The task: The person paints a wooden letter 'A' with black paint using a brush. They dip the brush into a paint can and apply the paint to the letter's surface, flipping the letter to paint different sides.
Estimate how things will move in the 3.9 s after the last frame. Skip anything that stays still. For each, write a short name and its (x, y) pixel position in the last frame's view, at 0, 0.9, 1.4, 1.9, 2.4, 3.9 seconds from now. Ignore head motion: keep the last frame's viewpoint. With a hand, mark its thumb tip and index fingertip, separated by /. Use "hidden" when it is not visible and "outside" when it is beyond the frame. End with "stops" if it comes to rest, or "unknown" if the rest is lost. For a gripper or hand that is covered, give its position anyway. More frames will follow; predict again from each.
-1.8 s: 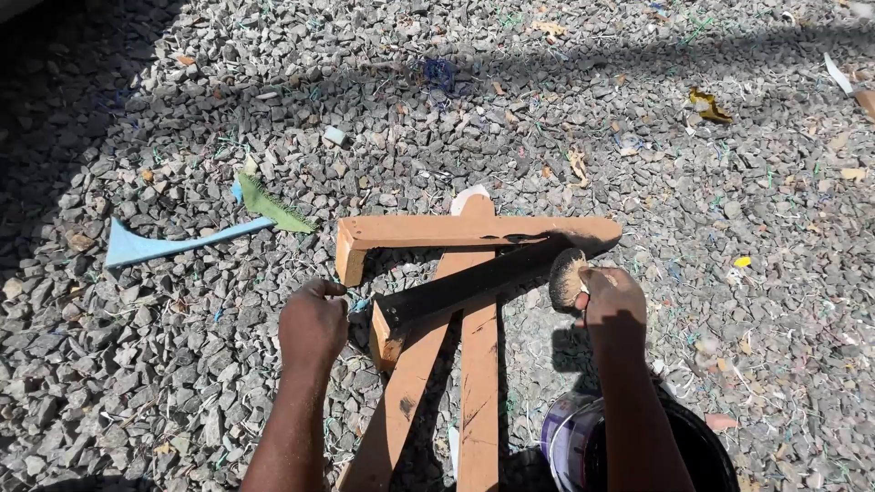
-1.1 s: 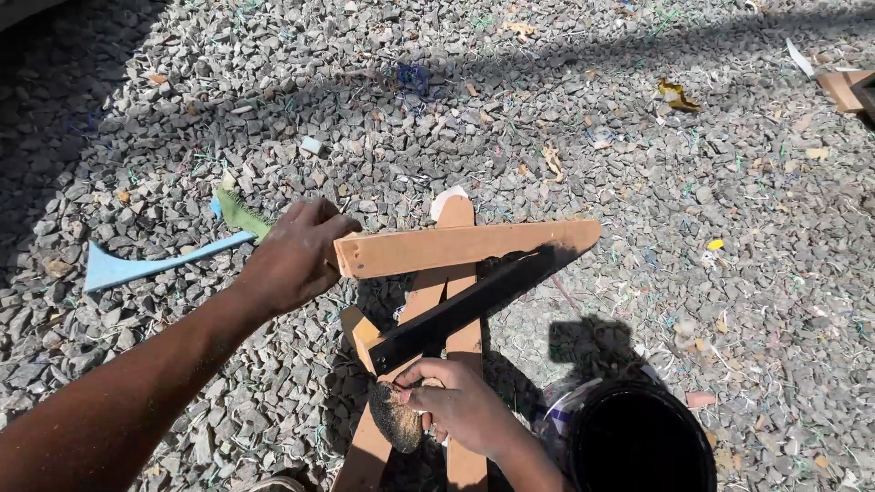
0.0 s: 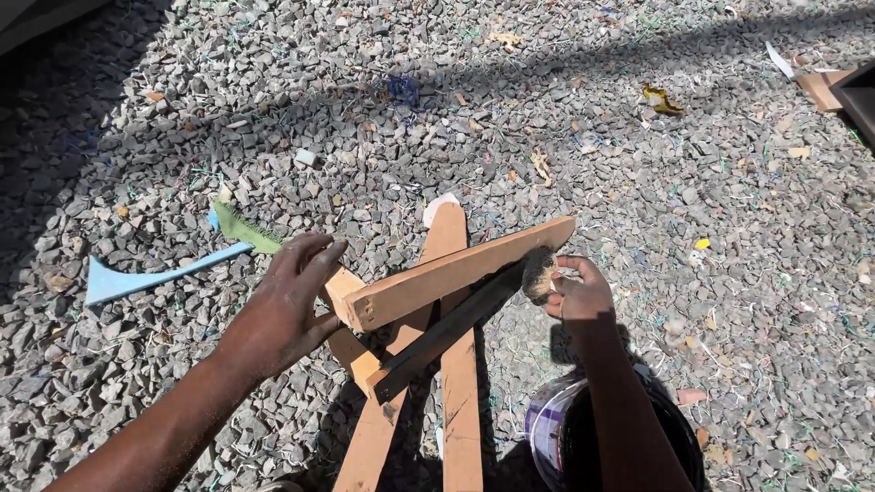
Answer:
partly black-painted wooden A-shaped frame: (444, 301) (424, 291) (436, 353) (423, 361) stops
round bristle brush: (543, 276) (453, 252) (518, 292) (416, 292) (433, 286) (436, 288)
left hand: (332, 322)/(345, 246) (321, 302)/(322, 244) (337, 307)/(346, 252) (318, 301)/(323, 301) (136, 246)/(139, 252) (315, 280)/(318, 289)
right hand: (556, 278)/(559, 262) (451, 252)/(464, 254) (545, 298)/(536, 282) (422, 311)/(443, 294) (438, 314)/(463, 291) (444, 310)/(467, 294)

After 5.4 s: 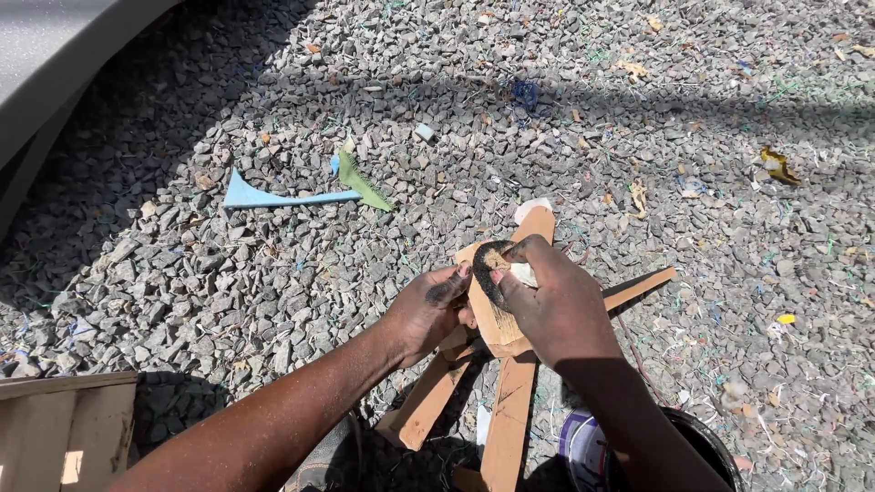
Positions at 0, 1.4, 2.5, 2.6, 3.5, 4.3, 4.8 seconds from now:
partly black-painted wooden A-shaped frame: (520, 335) (574, 304) (574, 296) (574, 296) (557, 271) (542, 270) (549, 271)
round bristle brush: (503, 272) (631, 444) (654, 465) (638, 466) (619, 276) (613, 286) (586, 302)
left hand: (472, 270)/(489, 292) (500, 347)/(503, 314) (473, 213)/(473, 190) (490, 204)/(474, 176) (478, 213)/(462, 197) (481, 223)/(459, 200) (480, 226)/(460, 205)
right hand: (510, 277)/(514, 265) (631, 434)/(633, 454) (672, 467)/(651, 484) (652, 457)/(638, 464) (624, 274)/(627, 271) (610, 283)/(602, 287) (599, 298)/(595, 307)

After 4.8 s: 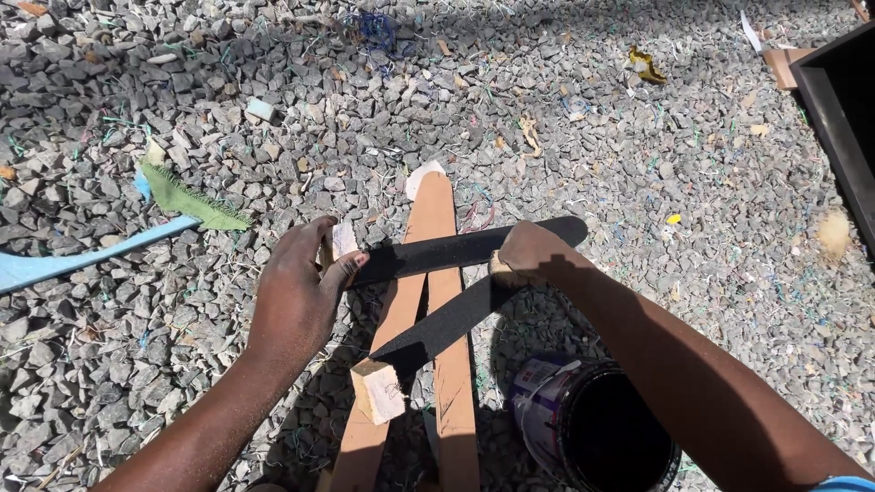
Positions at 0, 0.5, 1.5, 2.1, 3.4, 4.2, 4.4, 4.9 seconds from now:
partly black-painted wooden A-shaped frame: (458, 280) (456, 281) (472, 278) (467, 277) (433, 318) (409, 295) stops
round bristle brush: (503, 267) (544, 244) (402, 261) (382, 298) (602, 295) (493, 254) (427, 330) (379, 371)
left hand: (361, 251)/(329, 223) (365, 253)/(331, 223) (352, 253)/(334, 225) (350, 263)/(329, 231) (272, 261)/(306, 290) (244, 283)/(262, 323) (240, 285)/(258, 319) (214, 304)/(214, 312)
right hand: (514, 260)/(512, 268) (547, 244)/(555, 246) (407, 252)/(410, 249) (369, 278)/(384, 259) (620, 301)/(623, 292) (495, 253)/(496, 247) (440, 337)/(423, 329) (380, 370)/(373, 353)

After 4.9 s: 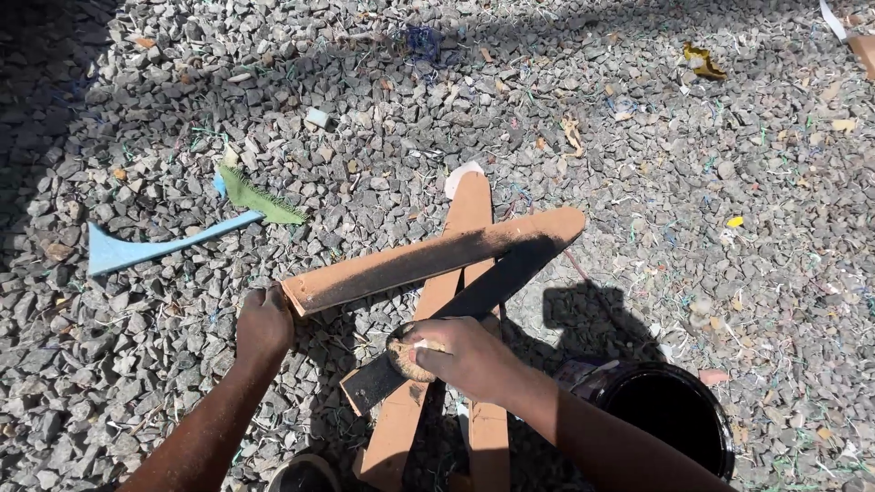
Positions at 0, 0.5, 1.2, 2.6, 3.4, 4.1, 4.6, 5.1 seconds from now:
partly black-painted wooden A-shaped frame: (444, 284) (435, 284) (436, 245) (441, 262) (439, 266) (443, 262) (433, 273) (435, 263)
round bristle brush: (413, 354) (566, 258) (416, 273) (373, 337) (505, 245) (375, 331) hidden hidden
left hand: (272, 288)/(272, 296) (318, 295)/(292, 300) (335, 352)/(333, 356) (353, 345)/(338, 376) (368, 360)/(361, 361) (336, 385)/(336, 381) (370, 362)/(350, 369) (375, 369)/(354, 359)
right hand: (414, 352)/(409, 338) (586, 257)/(584, 242) (411, 271)/(400, 266) (421, 276)/(438, 283) (504, 262)/(497, 270) (443, 288)/(438, 280) (429, 299)/(426, 277) (436, 306)/(435, 286)

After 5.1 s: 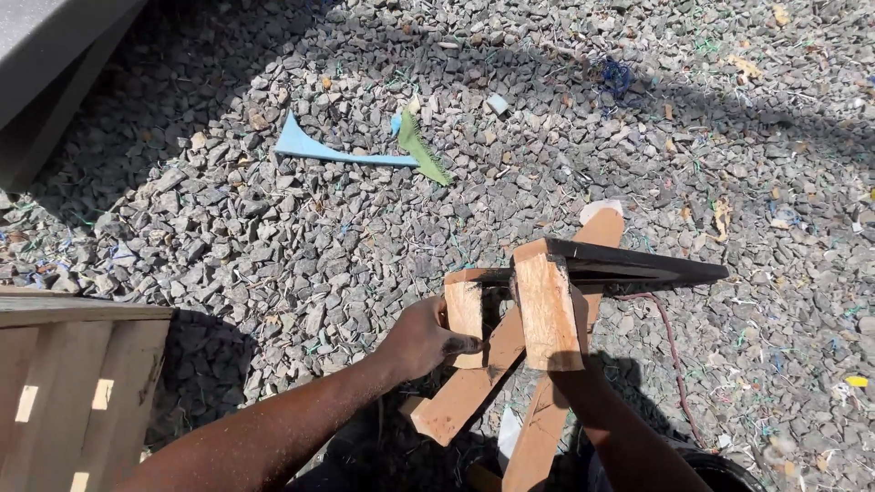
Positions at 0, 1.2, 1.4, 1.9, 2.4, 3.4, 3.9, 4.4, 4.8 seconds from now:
partly black-painted wooden A-shaped frame: (574, 276) (579, 277) (585, 279) (575, 279) (574, 278) (561, 303) stops
round bristle brush: hidden (504, 273) (480, 280) (567, 287) (610, 318) (562, 241) (564, 241) (562, 249) (567, 244)
left hand: (479, 340)/(456, 324) (494, 350)/(461, 335) (493, 351)/(459, 335) (484, 346)/(459, 336) (491, 346)/(457, 335) (556, 403)/(553, 403) (469, 355)/(457, 368) (475, 338)/(485, 351) (358, 227)/(379, 229)
right hand: (545, 315)/(547, 298) (532, 302)/(537, 289) (524, 312)/(532, 299) (541, 291)/(546, 278) (616, 320)/(614, 303) (568, 273)/(576, 211) (568, 276)/(582, 206) (567, 284)/(580, 214) (568, 271)/(585, 212)

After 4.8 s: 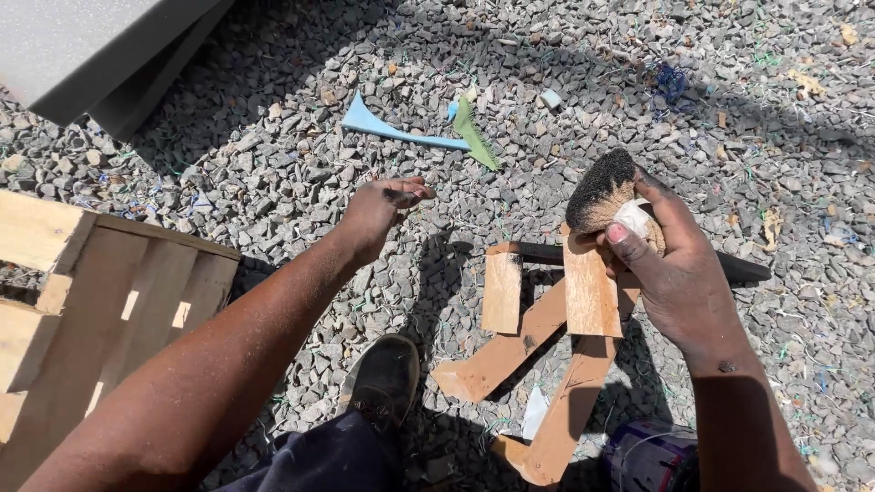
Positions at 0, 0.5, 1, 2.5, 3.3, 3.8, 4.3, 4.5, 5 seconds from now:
partly black-painted wooden A-shaped frame: (602, 273) (602, 273) (602, 273) (647, 261) (651, 257) (644, 261) (601, 278) (601, 284) (633, 317)
round bristle brush: (615, 208) (614, 203) (613, 207) (684, 471) outside outside (724, 405) (736, 392) (724, 357)
left hand: (413, 190)/(432, 193) (413, 226)/(433, 159) (403, 159)/(426, 171) (587, 260)/(578, 280) (595, 280)/(566, 297) (602, 349)/(601, 298) (537, 377)/(515, 349) (544, 389)/(522, 353) (559, 240)/(571, 251)
right hand: (615, 228)/(633, 182) (616, 228)/(634, 184) (614, 232)/(626, 188) (692, 470)/(711, 425) outside (710, 450)/(698, 432) (759, 412)/(738, 389) (782, 386)/(754, 381) (731, 372)/(746, 376)

